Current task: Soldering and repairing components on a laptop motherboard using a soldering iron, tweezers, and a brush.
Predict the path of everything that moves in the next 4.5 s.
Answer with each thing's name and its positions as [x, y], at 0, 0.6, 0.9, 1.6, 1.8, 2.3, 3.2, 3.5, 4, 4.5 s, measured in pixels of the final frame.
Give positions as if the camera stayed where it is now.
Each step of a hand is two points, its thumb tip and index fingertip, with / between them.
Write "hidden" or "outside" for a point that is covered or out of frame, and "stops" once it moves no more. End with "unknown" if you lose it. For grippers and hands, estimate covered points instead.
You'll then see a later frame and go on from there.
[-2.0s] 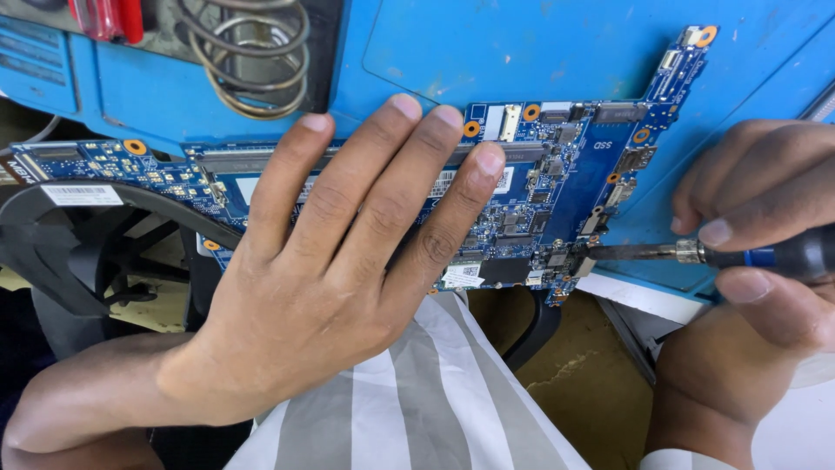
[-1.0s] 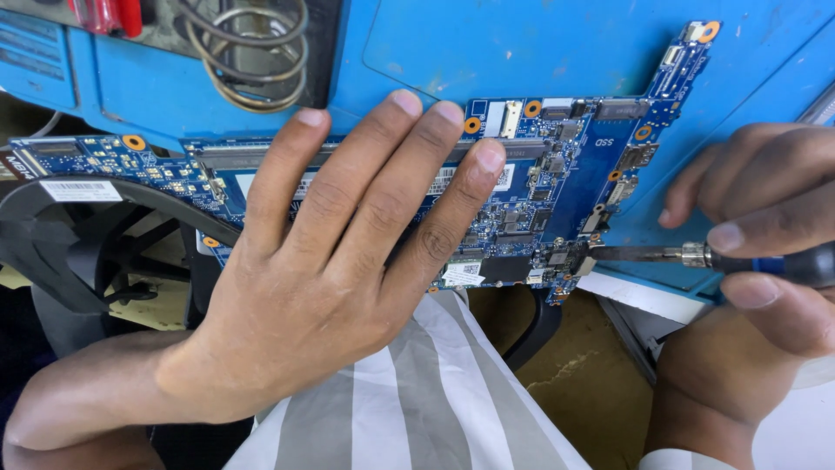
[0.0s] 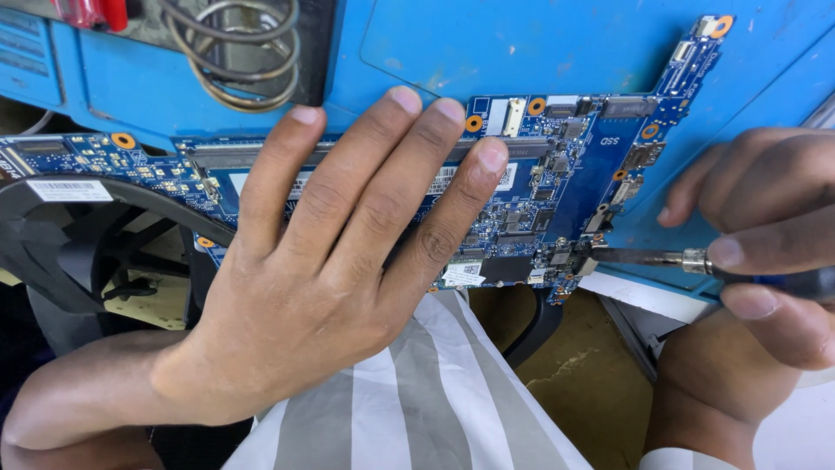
soldering iron: [728, 266] [728, 263] [733, 269] [735, 268] [734, 267] [746, 274] [740, 271] [740, 272] [735, 273] [733, 268]
left hand: [461, 197]/[489, 144] [462, 197]/[492, 146] [465, 194]/[500, 150] [463, 191]/[501, 151] [464, 192]/[501, 149] [465, 186]/[502, 151] [464, 184]/[501, 149] [465, 185]/[502, 148] [469, 183]/[500, 146] [463, 177]/[496, 146]
right hand: [736, 293]/[724, 268] [737, 288]/[721, 258] [731, 291]/[719, 262] [740, 279]/[733, 255] [737, 287]/[724, 261] [746, 287]/[740, 281] [747, 297]/[740, 292] [744, 288]/[737, 283] [740, 290]/[734, 285] [739, 281]/[731, 280]

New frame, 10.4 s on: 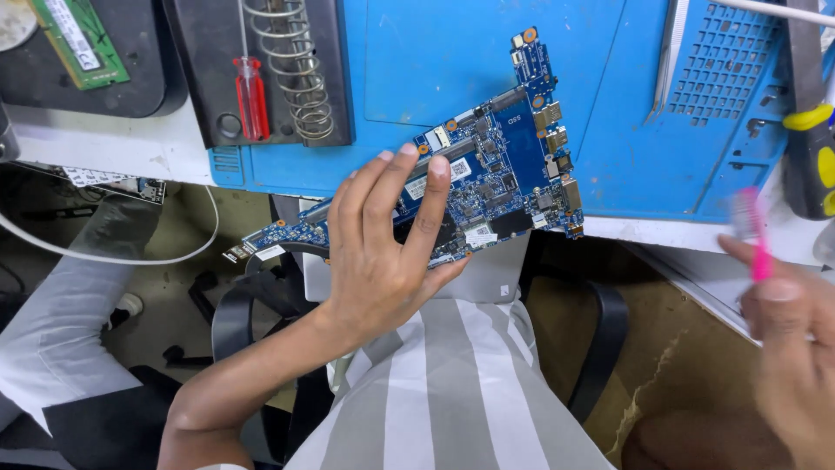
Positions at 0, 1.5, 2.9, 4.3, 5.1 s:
blue laptop motherboard: [450, 196] [450, 165] [442, 182] stops
pink toothbrush: [759, 255] [603, 250] [619, 249] [610, 243] [621, 241]
left hand: [478, 250]/[441, 167] [472, 219]/[440, 153] [457, 229]/[428, 164] [444, 222]/[429, 166] [437, 218]/[428, 165]
right hand: [740, 277]/[704, 213] [605, 270]/[620, 252] [617, 260]/[632, 247] [609, 256]/[623, 229] [620, 251]/[635, 231]

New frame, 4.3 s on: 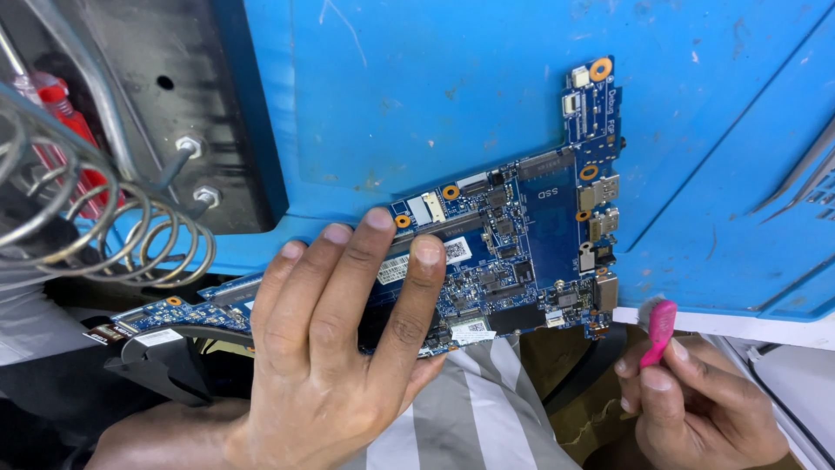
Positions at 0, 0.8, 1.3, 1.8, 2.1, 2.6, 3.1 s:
blue laptop motherboard: [446, 272] [447, 271] [449, 274] [447, 273] [446, 272] [458, 286] [453, 360]
pink toothbrush: [655, 350] [665, 344] [654, 352] [656, 356] [674, 353] [706, 379] [648, 309]
left hand: [441, 319]/[429, 247] [432, 316]/[428, 246] [428, 319]/[429, 247] [445, 328]/[430, 248] [461, 350]/[427, 247] [465, 342]/[442, 273] [479, 402]/[454, 409]
right hand: [651, 366]/[675, 335] [663, 358]/[686, 335] [651, 367]/[675, 336] [652, 369]/[677, 343] [672, 370]/[698, 344] [695, 390]/[736, 382] [628, 324]/[632, 296]

